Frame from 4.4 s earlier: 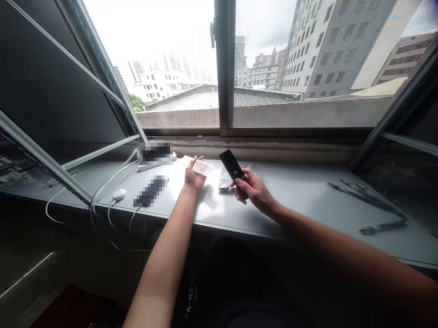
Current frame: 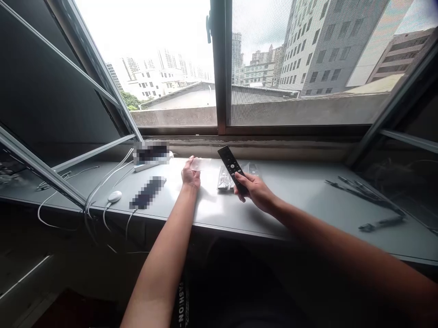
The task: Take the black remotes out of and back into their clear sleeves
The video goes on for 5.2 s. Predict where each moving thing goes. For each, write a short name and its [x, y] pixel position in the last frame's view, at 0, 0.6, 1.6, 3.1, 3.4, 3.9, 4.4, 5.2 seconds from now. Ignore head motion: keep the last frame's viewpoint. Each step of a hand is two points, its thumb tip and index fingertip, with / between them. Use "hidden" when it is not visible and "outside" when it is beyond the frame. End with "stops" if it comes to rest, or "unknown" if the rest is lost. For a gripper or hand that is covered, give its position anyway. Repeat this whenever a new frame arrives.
black remote control: [233, 170] [226, 179] [225, 176] [226, 173] [225, 173] [218, 181] [219, 181] [217, 178]
clear plastic sleeve: [194, 166] [198, 159] [207, 152] [215, 162] [219, 166] [213, 176] stops
left hand: [194, 158]/[193, 158] [213, 160]/[213, 156] [214, 162]/[214, 162] [216, 165]/[214, 168] [218, 166]/[218, 169] [211, 161]/[213, 162] [217, 164]/[217, 166] [213, 163]/[216, 162]
right hand: [236, 174]/[237, 184] [228, 180]/[229, 189] [227, 182]/[230, 190] [229, 181]/[229, 185] [227, 182]/[231, 191] [221, 200]/[225, 200] [222, 196]/[224, 193] [223, 188]/[226, 192]

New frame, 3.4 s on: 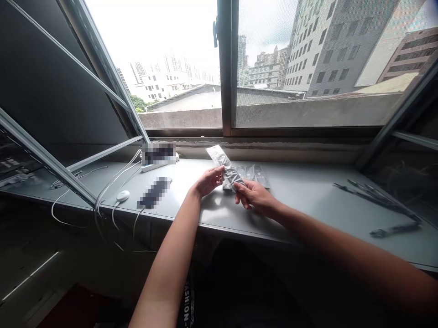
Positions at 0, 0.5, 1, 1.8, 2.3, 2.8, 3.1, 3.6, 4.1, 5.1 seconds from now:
black remote control: [231, 174] [224, 182] [225, 182] [223, 179] [225, 179] [225, 178] [225, 180] [226, 184] [222, 183] [223, 180]
clear plastic sleeve: [224, 167] [218, 177] [220, 176] [220, 175] [223, 177] [225, 178] [226, 181] [226, 185] [224, 185] [223, 182]
left hand: [224, 167]/[224, 170] [217, 162]/[219, 163] [222, 165]/[223, 167] [219, 164]/[221, 163] [224, 167]/[229, 168] [219, 161]/[221, 161] [220, 161]/[223, 165] [224, 165]/[227, 169] stops
right hand: [233, 183]/[237, 192] [227, 201]/[230, 201] [227, 197]/[230, 194] [229, 189]/[232, 193] [230, 189]/[235, 195] [230, 189]/[232, 195] [230, 188]/[233, 197] [229, 198]/[226, 174] [227, 200]/[222, 187] [230, 198]/[221, 194]

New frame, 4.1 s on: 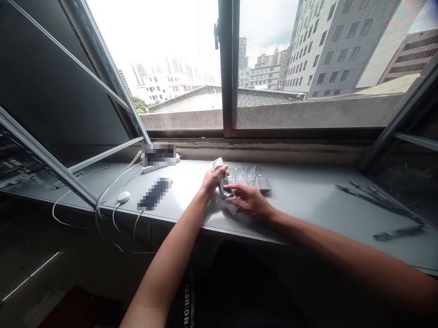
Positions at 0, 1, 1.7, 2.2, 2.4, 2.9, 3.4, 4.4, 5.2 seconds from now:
black remote control: [223, 184] [223, 181] [224, 180] [225, 181] [224, 180] [224, 179] [228, 188] [230, 174] [228, 174]
clear plastic sleeve: [224, 186] [224, 183] [226, 182] [225, 182] [224, 181] [224, 179] [228, 187] [230, 174] [228, 174]
left hand: [228, 166]/[226, 173] [228, 166]/[225, 171] [219, 161]/[218, 166] [219, 161]/[219, 168] [213, 159]/[217, 163] [220, 161]/[219, 168] [230, 165]/[231, 175] [224, 162]/[231, 163] [226, 163]/[230, 162]
right hand: [228, 201]/[223, 189] [231, 199]/[221, 196] [238, 177]/[229, 190] [229, 189]/[230, 200] [229, 190]/[228, 201] [226, 203]/[226, 208] [229, 202]/[229, 207] [234, 185]/[240, 186] [234, 186]/[235, 192]

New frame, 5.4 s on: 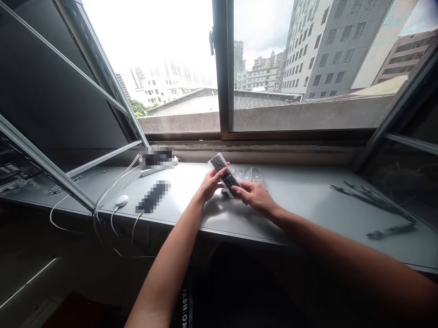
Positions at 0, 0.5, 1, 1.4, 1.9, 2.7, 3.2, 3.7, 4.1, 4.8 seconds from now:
black remote control: [225, 176] [223, 175] [215, 181] [215, 183] [216, 184] [219, 184] hidden hidden hidden hidden
clear plastic sleeve: [224, 175] [223, 174] [215, 181] [215, 183] [216, 184] [219, 184] hidden hidden hidden hidden
left hand: [226, 168]/[228, 164] [222, 165]/[224, 165] [214, 169]/[209, 166] [218, 177]/[213, 173] [216, 176]/[215, 174] [224, 177]/[226, 175] [231, 185]/[230, 179] [234, 185]/[236, 181] [238, 187]/[237, 179] [240, 185]/[237, 176]
right hand: [231, 187]/[230, 191] [231, 188]/[229, 176] [233, 186]/[231, 178] [233, 186]/[231, 179] [233, 187]/[231, 181] [240, 189]/[239, 178] [242, 192]/[238, 179] stops

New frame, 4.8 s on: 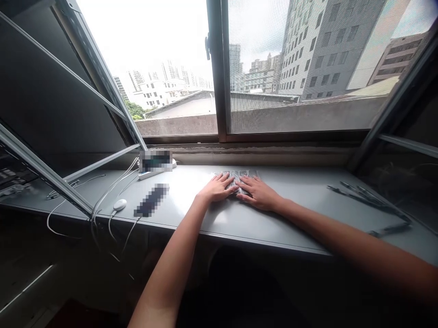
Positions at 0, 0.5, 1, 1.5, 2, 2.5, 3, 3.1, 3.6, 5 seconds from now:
black remote control: [255, 175] [255, 175] [255, 175] [255, 175] [255, 175] [255, 175] [253, 185] [253, 185] [256, 181] [220, 184]
clear plastic sleeve: [255, 174] [255, 174] [255, 174] [255, 174] [255, 174] [255, 174] [253, 184] [253, 184] [256, 180] [221, 185]
left hand: [238, 187]/[235, 178] [237, 174]/[236, 178] [240, 174]/[237, 180] [239, 178]/[237, 181] [238, 178]/[236, 181] [238, 176]/[237, 182] [238, 174]/[238, 180] [238, 174]/[237, 181] [237, 174]/[237, 181] [212, 159]/[223, 165]
right hand: [238, 197]/[235, 182] [238, 196]/[234, 182] [238, 196]/[234, 181] [238, 196]/[234, 182] [252, 183]/[247, 174] [251, 182]/[249, 181] [254, 179]/[252, 180] [254, 179]/[251, 180] [255, 183]/[255, 173] [241, 184]/[242, 195]

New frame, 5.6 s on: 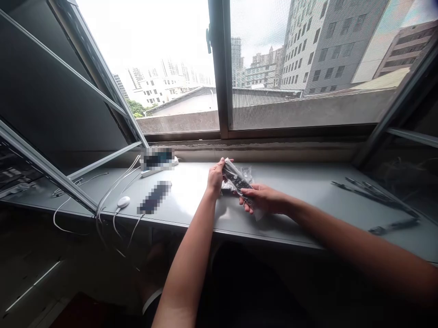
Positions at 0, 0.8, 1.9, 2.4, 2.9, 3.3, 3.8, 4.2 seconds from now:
black remote control: [238, 182] [242, 184] [252, 193] [253, 194] [255, 196] [266, 181] [262, 191] [262, 200]
clear plastic sleeve: [239, 184] [240, 182] [239, 175] [237, 172] [220, 164] [219, 170] [227, 170] [223, 176]
left hand: [224, 157]/[233, 162] [229, 159]/[238, 164] [241, 167]/[247, 175] [241, 167]/[248, 174] [222, 158]/[229, 160] [212, 160]/[218, 155] [227, 162]/[237, 159] [214, 159]/[222, 154]
right hand: [241, 191]/[241, 196] [240, 190]/[244, 197] [240, 188]/[243, 199] [241, 188]/[242, 197] [241, 190]/[241, 194] [251, 171]/[252, 174] [245, 181]/[239, 184] [242, 195]/[237, 201]

